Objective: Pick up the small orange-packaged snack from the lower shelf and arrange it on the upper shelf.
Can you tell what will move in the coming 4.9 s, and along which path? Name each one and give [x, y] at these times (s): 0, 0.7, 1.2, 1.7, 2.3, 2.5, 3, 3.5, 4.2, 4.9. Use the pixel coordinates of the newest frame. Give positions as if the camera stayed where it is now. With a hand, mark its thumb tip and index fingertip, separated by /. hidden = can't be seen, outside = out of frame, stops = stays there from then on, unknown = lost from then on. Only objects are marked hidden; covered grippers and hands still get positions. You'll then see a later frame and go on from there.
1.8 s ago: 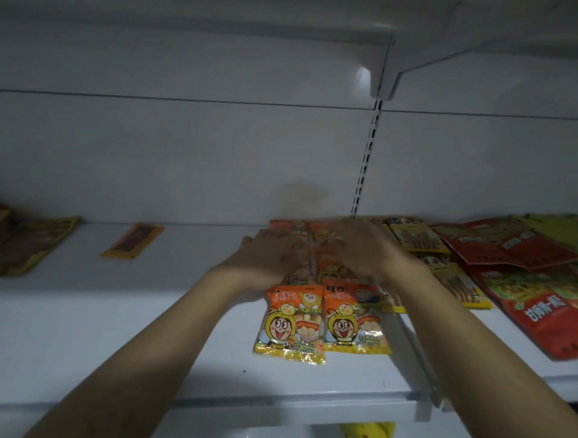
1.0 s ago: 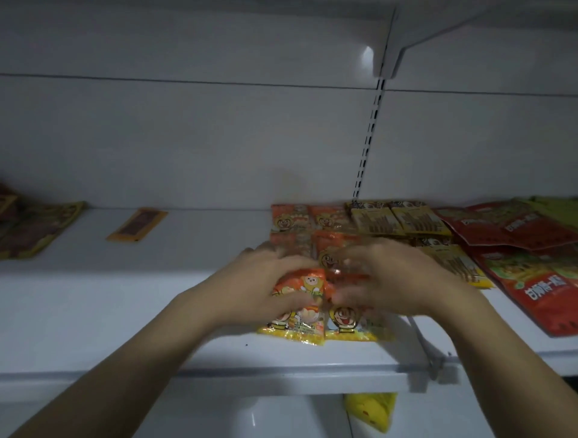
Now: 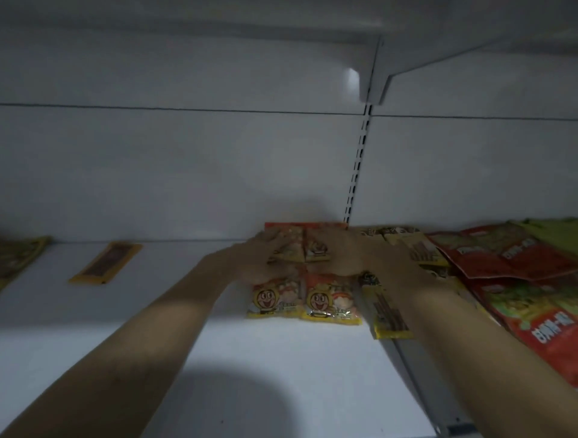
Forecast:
left hand: [292, 265]/[290, 236] [289, 252]/[292, 229] [114, 281]/[103, 247] outside outside outside outside outside outside outside
right hand: [305, 266]/[306, 229] [324, 246]/[307, 225] [166, 269]/[163, 217] [12, 288]/[69, 269] outside outside outside outside outside outside

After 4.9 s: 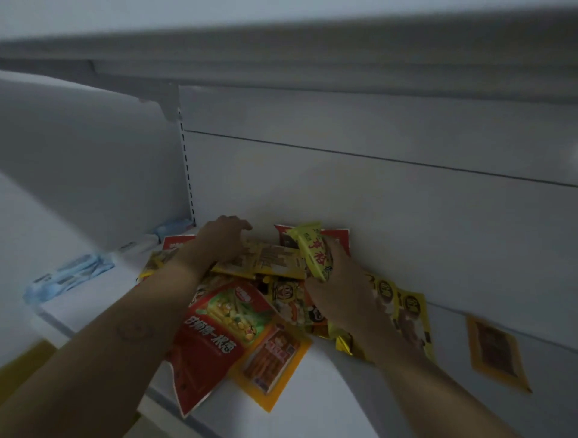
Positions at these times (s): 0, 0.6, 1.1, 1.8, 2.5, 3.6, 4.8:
long yellow-green snack bar: [319, 262] [339, 247] [428, 266] hidden hidden hidden hidden
long yellow-green snack bar: hidden [275, 203] [365, 255] hidden hidden hidden hidden
yellow stick snack packet: [280, 262] [295, 255] [318, 342] stops
left hand: [239, 240]/[249, 224] [277, 211]/[278, 191] [388, 224]/[364, 228] unknown
right hand: [307, 275]/[319, 235] [327, 261]/[345, 217] [408, 266]/[431, 219] unknown

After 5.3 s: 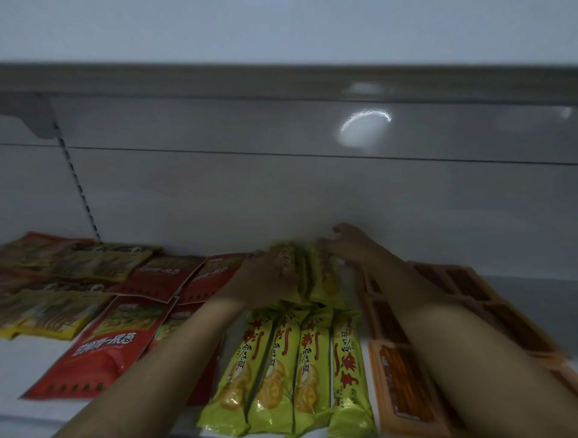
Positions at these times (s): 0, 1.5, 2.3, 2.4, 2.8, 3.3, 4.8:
long yellow-green snack bar: [287, 271] [269, 272] hidden hidden hidden hidden hidden
left hand: [299, 270]/[290, 240] [133, 286]/[126, 251] outside outside outside outside outside
right hand: [313, 236]/[330, 231] [147, 273]/[171, 214] outside outside outside outside outside

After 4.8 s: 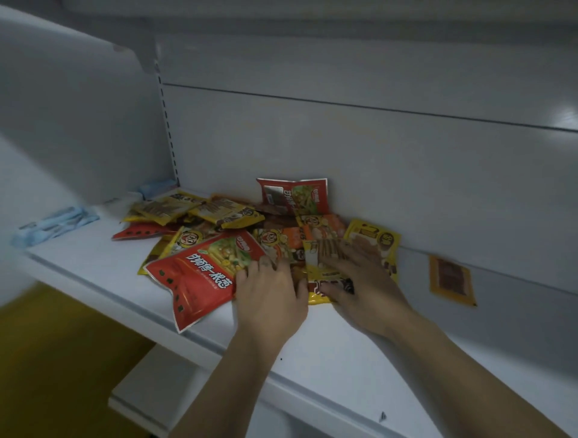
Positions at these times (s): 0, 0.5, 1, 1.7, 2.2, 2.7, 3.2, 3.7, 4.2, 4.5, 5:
small orange spicy strip packet: [452, 280] [445, 272] [414, 268] [309, 239] hidden hidden hidden hidden hidden hidden hidden
small orange spicy strip packet: [269, 289] [302, 265] [348, 272] [307, 235] [224, 224] [178, 254] [178, 244] [178, 244] [216, 252] [252, 265] [210, 263]
small orange spicy strip packet: hidden hidden hidden hidden hidden hidden [214, 200] [218, 165] [327, 245] [346, 225] [285, 247]
large red snack bag: [206, 274] [206, 274] [206, 274] [206, 274] [206, 274] [206, 274] [206, 274] [206, 274] [241, 278] [268, 288] [295, 288]
yellow stick snack packet: [325, 269] [382, 303] stops
orange cartoon snack bag: [278, 244] [278, 244] [278, 244] [278, 244] [278, 244] [278, 244] [278, 244] [278, 244] [278, 244] [320, 255] [359, 243]
left hand: [301, 274]/[279, 261] [314, 257]/[296, 253] [359, 291]/[328, 246] [325, 226]/[322, 217] [219, 235]/[232, 201] [198, 248]/[197, 225] [210, 245]/[203, 221] [207, 235]/[199, 219] [259, 261]/[247, 236] [285, 276]/[285, 250] [237, 268]/[243, 233]
right hand: [319, 283]/[320, 253] [414, 273]/[429, 270] [408, 277]/[418, 260] [302, 283]/[292, 248] [264, 230]/[256, 218] [209, 232]/[215, 223] [211, 203]/[219, 201] [230, 170]/[232, 175] [334, 253]/[326, 243] [347, 232]/[349, 224] [279, 265]/[282, 249]

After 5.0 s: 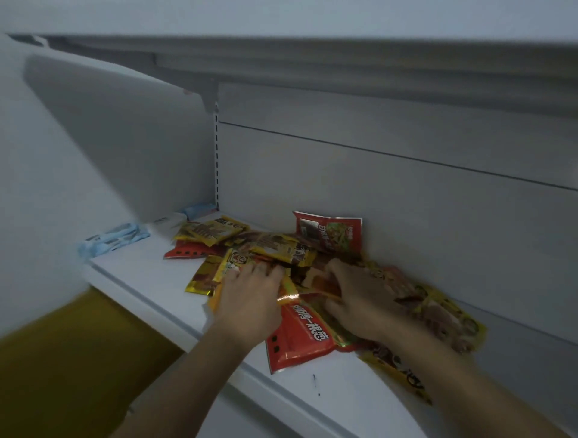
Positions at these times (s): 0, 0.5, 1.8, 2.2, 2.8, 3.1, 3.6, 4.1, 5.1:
small orange spicy strip packet: [255, 291] [257, 313] [313, 294] [335, 295] [314, 292] [280, 294] [278, 275] [278, 257] hidden
small orange spicy strip packet: [323, 282] [353, 297] [355, 314] [371, 310] [320, 290] [293, 295] [306, 278] [383, 261] hidden
orange cartoon snack bag: [237, 266] [302, 296] hidden [324, 311] [324, 311] [324, 311] [324, 311] [324, 311] hidden
gold-edged dried meat packet: [208, 275] [235, 281] [223, 280] [223, 280] [223, 280] [223, 280] [223, 280] [223, 280] hidden
left hand: [275, 297]/[283, 264] [276, 319]/[294, 291] [341, 270]/[339, 265] [350, 261]/[332, 258] [338, 262]/[347, 254] [305, 251]/[310, 250] [298, 247]/[298, 219] [305, 230]/[304, 232] unknown
right hand: [316, 299]/[320, 283] [351, 307]/[345, 286] [353, 288]/[344, 282] [373, 281]/[373, 284] [329, 267]/[326, 247] [319, 270]/[315, 255] [289, 249]/[300, 239] [362, 238]/[372, 237] unknown

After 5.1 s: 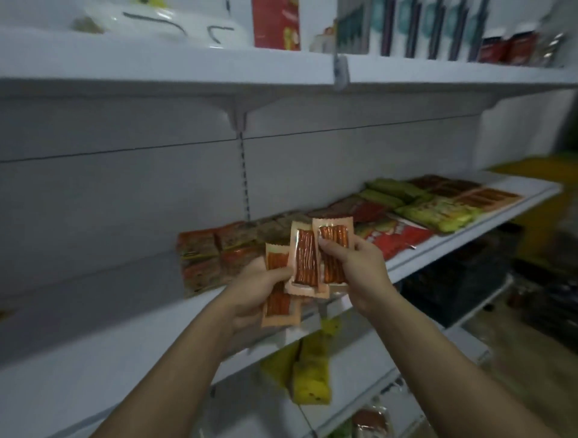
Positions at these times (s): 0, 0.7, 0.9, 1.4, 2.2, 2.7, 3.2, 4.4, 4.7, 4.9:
small orange spicy strip packet: [280, 285] [542, 250] [538, 235] [535, 207] [499, 189] [488, 194] [490, 197] hidden hidden hidden
small orange spicy strip packet: [333, 253] outside outside [562, 207] [507, 188] [504, 182] [495, 194] hidden hidden hidden
left hand: [295, 268]/[302, 262] [559, 229]/[559, 236] [550, 215]/[556, 222] [543, 213]/[525, 190] [503, 193]/[497, 183] [496, 191]/[481, 186] [500, 197]/[482, 193] [475, 191]/[451, 184] [481, 219]/[453, 209] [485, 254]/[453, 244]
right hand: [321, 240]/[319, 240] outside outside/[577, 223] [555, 206]/[551, 201] [502, 185]/[505, 188] [503, 180]/[508, 184] [492, 189]/[489, 186] [477, 184]/[448, 160] [471, 212]/[434, 181] [469, 244]/[421, 207]

